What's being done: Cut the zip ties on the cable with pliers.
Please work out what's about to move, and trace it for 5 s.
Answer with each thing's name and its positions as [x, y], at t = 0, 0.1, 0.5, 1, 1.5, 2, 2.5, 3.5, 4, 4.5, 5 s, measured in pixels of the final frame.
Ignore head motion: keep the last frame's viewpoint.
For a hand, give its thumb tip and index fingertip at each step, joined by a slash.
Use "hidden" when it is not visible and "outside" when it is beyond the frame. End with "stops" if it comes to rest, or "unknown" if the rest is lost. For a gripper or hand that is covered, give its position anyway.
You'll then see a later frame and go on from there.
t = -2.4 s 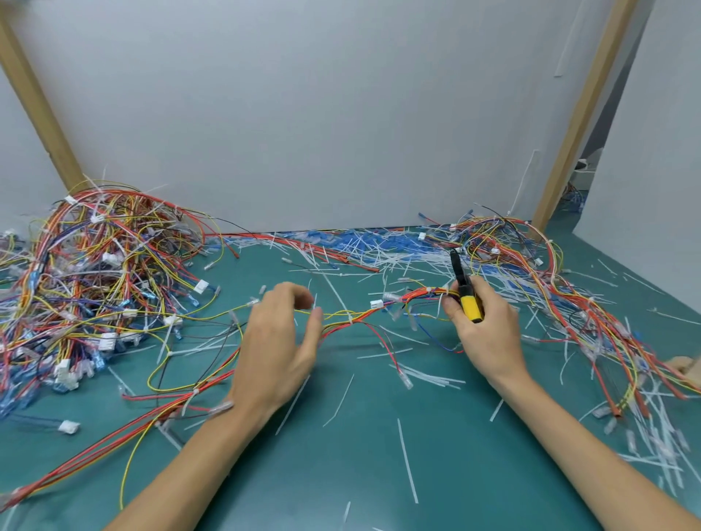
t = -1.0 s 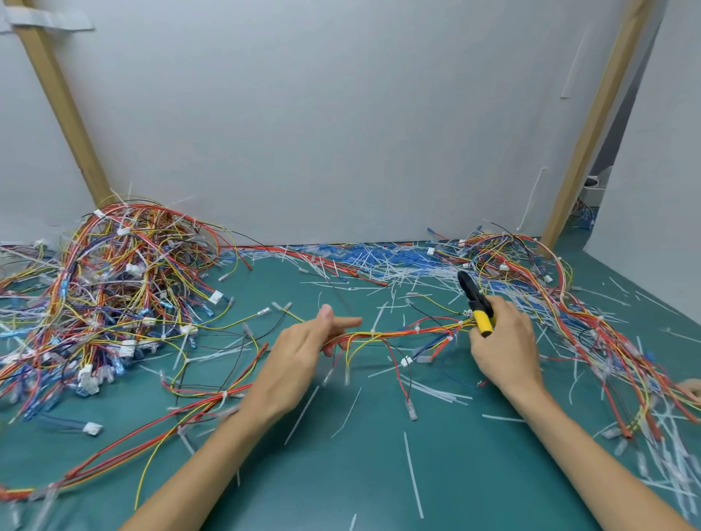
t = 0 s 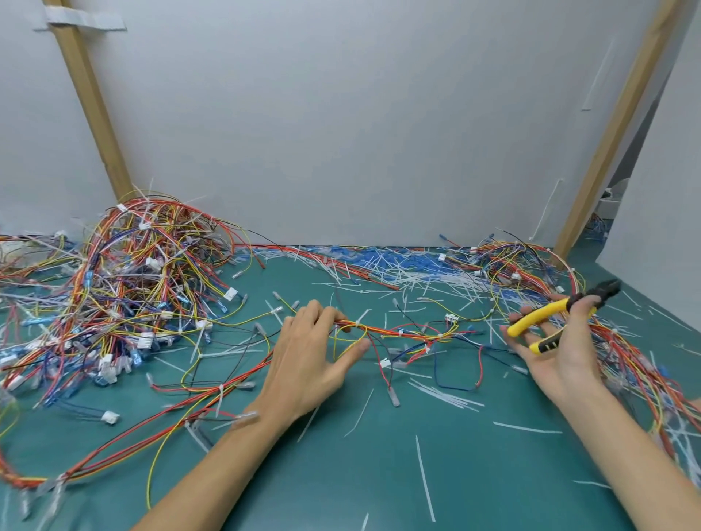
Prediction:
yellow and black cutting pliers: [564, 312] [561, 308] [427, 329] [415, 345] [416, 350] [419, 357] [420, 360] [419, 363] [420, 358] [423, 339] [475, 310]
red and yellow wire harness: [361, 328] [364, 328] [358, 330] [363, 338] [365, 342] [366, 347] [367, 351] [369, 354] [369, 350] [389, 345] [396, 313]
left hand: [370, 341]/[346, 329] [376, 351]/[350, 327] [359, 338]/[349, 336] [373, 347]/[356, 346] [375, 351]/[361, 347] [378, 357]/[365, 351] [381, 359]/[366, 354] [381, 360]/[365, 359] [383, 358]/[367, 354] [391, 361]/[388, 329] [346, 345]/[337, 270]
right hand: [591, 289]/[547, 292] [564, 280]/[536, 286] [445, 356]/[444, 322] [427, 365]/[431, 332] [438, 371]/[436, 349] [441, 376]/[455, 372] [433, 379]/[441, 375] [432, 374]/[453, 378] [437, 375]/[457, 375] [408, 353]/[415, 353] [448, 325]/[449, 332]

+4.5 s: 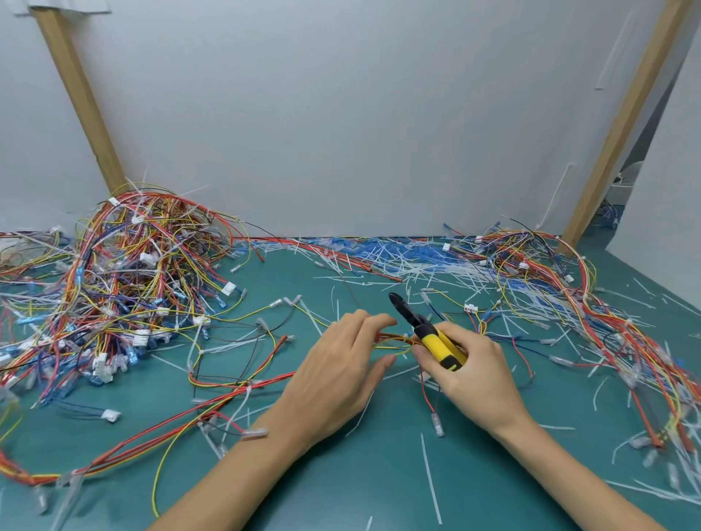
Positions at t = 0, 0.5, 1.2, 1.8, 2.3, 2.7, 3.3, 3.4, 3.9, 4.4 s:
yellow and black cutting pliers: [427, 333] [482, 302] [535, 297] [564, 303] [566, 302] [582, 311] [512, 306] [503, 311] [509, 310] [504, 307]
red and yellow wire harness: [392, 339] [399, 306] [418, 282] [426, 293] [434, 282] [450, 236] [392, 297] [386, 292] [404, 288] [431, 290]
red and yellow wire harness: [131, 453] [131, 453] [103, 459] [138, 422] [207, 400] [207, 400] [91, 404] [98, 399] [143, 393] [143, 393]
left hand: [394, 357]/[391, 323] [347, 340]/[337, 263] [328, 329]/[347, 285] [287, 302]/[280, 313] [267, 303]/[289, 281] [305, 240]/[314, 231] [236, 324]/[244, 321] [238, 315]/[249, 314] [290, 326]/[290, 319] [404, 309]/[403, 311]
right hand: [412, 347]/[420, 348] [454, 318]/[455, 326] [500, 303]/[502, 308] [525, 302]/[532, 309] [530, 300]/[535, 310] [546, 301]/[551, 314] [476, 310]/[483, 320] [469, 312]/[475, 321] [477, 313]/[474, 320] [470, 312]/[481, 324]

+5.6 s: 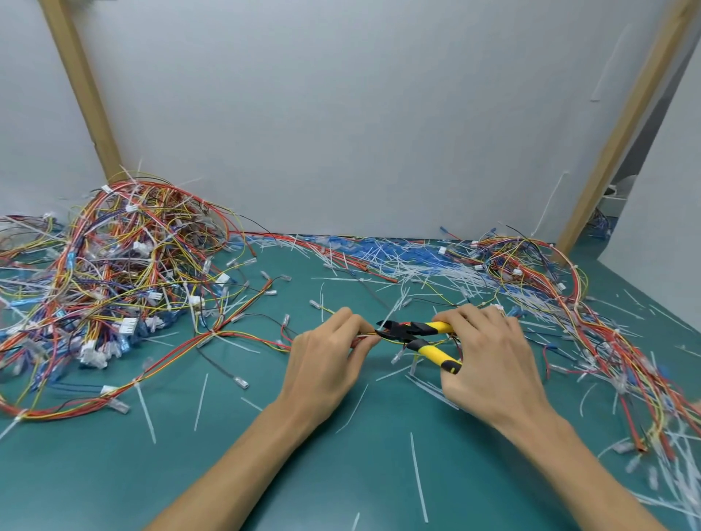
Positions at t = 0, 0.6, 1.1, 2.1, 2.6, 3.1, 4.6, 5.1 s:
yellow and black cutting pliers: [419, 339] [417, 346] [417, 352] [475, 306] [493, 305] [474, 310] [465, 316] [450, 312]
red and yellow wire harness: [372, 333] [369, 335] [372, 340] [419, 329] [436, 324] [424, 337] [421, 330] [409, 319]
left hand: [376, 334]/[369, 336] [373, 334]/[360, 336] [376, 336]/[361, 338] [414, 359]/[407, 312] [377, 347]/[382, 333] [369, 336]/[367, 354] [365, 318]/[361, 334] [350, 317]/[345, 322]
right hand: [444, 362]/[439, 330] [432, 363]/[449, 353] [437, 369]/[454, 370] [440, 318]/[467, 332] [456, 321]/[475, 333] [443, 328]/[464, 341] [452, 330]/[482, 347] [449, 336]/[463, 310]

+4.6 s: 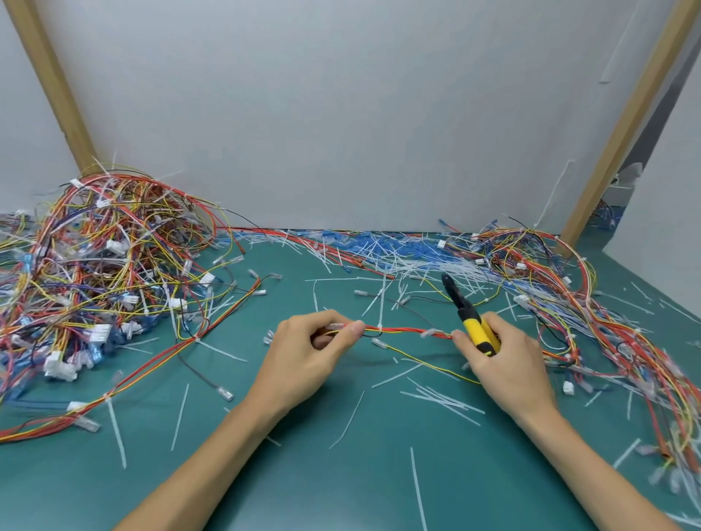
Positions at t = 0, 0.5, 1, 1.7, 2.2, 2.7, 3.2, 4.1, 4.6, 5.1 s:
yellow and black cutting pliers: [469, 315] [453, 312] [426, 337] [424, 345] [426, 349] [425, 352] [423, 358] [387, 402] [402, 411] [402, 411]
red and yellow wire harness: [422, 332] [408, 320] [420, 319] [428, 322] [444, 331] [447, 331] [450, 333] [399, 297] [403, 323] [424, 391]
left hand: [361, 321]/[356, 337] [344, 319]/[339, 325] [364, 326]/[358, 333] [368, 328]/[358, 336] [367, 329]/[364, 337] [369, 332]/[364, 340] [371, 337]/[367, 347] [274, 278]/[274, 284] [261, 287]/[264, 313] [363, 356]/[333, 374]
right hand: [454, 331]/[487, 350] [452, 339]/[467, 311] [445, 369]/[446, 331] [433, 367]/[446, 355] [438, 362]/[450, 354] [436, 364]/[460, 369] [435, 368]/[458, 375] [381, 436]/[383, 379] [514, 304]/[516, 335] [498, 334]/[504, 344]

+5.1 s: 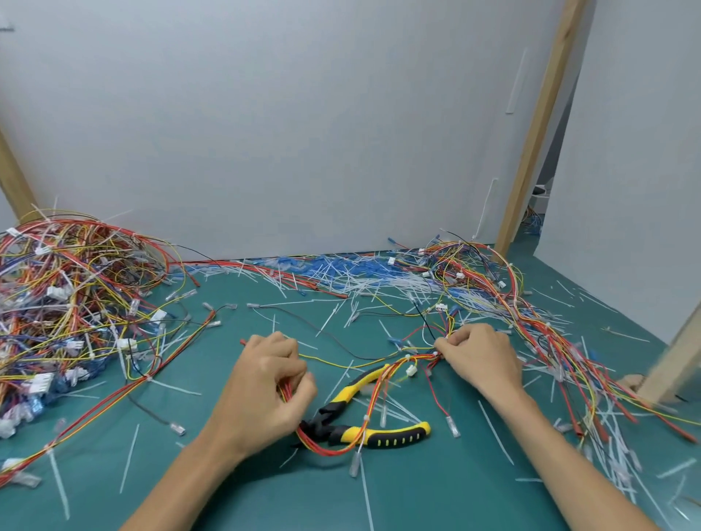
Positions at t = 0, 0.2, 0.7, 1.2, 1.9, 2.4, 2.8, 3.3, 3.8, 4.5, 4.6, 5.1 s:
yellow and black cutting pliers: [353, 422] [353, 422] [353, 422] [353, 422] [353, 422] [340, 418] [343, 416] [376, 364] [404, 344] [397, 317] [379, 334] [362, 361]
red and yellow wire harness: [372, 400] [364, 394] [360, 377] [348, 407] [319, 399] [294, 388] [303, 403] [288, 400] [342, 401] [373, 433] [371, 445] [368, 458]
left hand: [309, 373]/[280, 394] [280, 347]/[262, 373] [254, 313]/[247, 309] [321, 337]/[323, 333] [293, 327]/[291, 325] [270, 323]/[277, 304] [282, 331]/[287, 328] [226, 317]/[232, 312] [206, 299]/[216, 301] [296, 335]/[306, 336] [303, 344]/[315, 342] [305, 353]/[311, 351]
right hand: [439, 339]/[445, 348] [440, 340]/[448, 338] [406, 321]/[416, 312] [373, 348]/[389, 333] [359, 369]/[373, 376] [357, 448]/[347, 379] [361, 451]/[341, 376] [386, 383]/[397, 363] [401, 363]/[422, 336] [391, 341]/[406, 318] [377, 359]/[389, 332] [365, 383]/[372, 356]

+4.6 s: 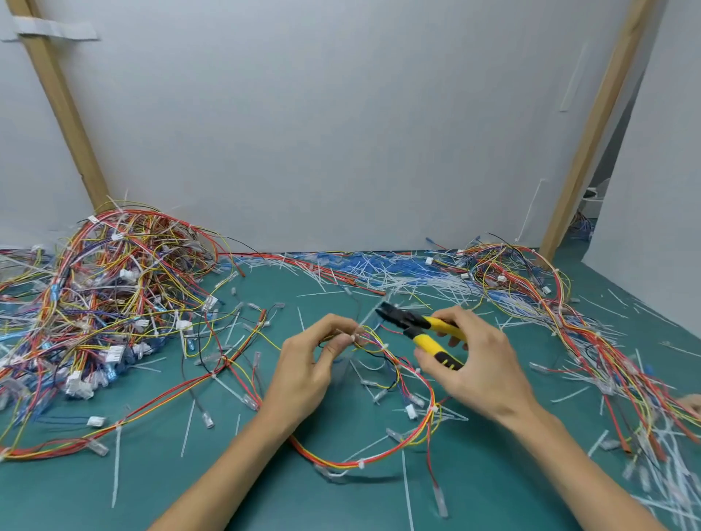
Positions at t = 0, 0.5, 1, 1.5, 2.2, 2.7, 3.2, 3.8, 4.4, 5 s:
yellow and black cutting pliers: [422, 331] [403, 356] [401, 362] [403, 362] [405, 360] [402, 366] [401, 363] [453, 329] [498, 353] [498, 353]
red and yellow wire harness: [411, 438] [406, 451] [404, 453] [405, 453] [403, 455] [402, 472] [404, 471] [379, 430] [397, 440] [416, 431]
left hand: [346, 336]/[358, 334] [347, 345]/[353, 343] [347, 345]/[356, 316] [346, 349]/[362, 340] [345, 347]/[358, 336] [348, 351]/[362, 338] [350, 349]/[345, 347] [319, 331]/[319, 331] [340, 329]/[339, 331] [355, 356]/[356, 351]
right hand: [418, 355]/[431, 330] [406, 377]/[412, 352] [401, 381]/[409, 362] [407, 382]/[411, 365] [408, 379]/[412, 369] [400, 382]/[418, 383] [401, 374]/[438, 386] [443, 336]/[469, 330] [416, 335]/[407, 355] [413, 340]/[419, 333]

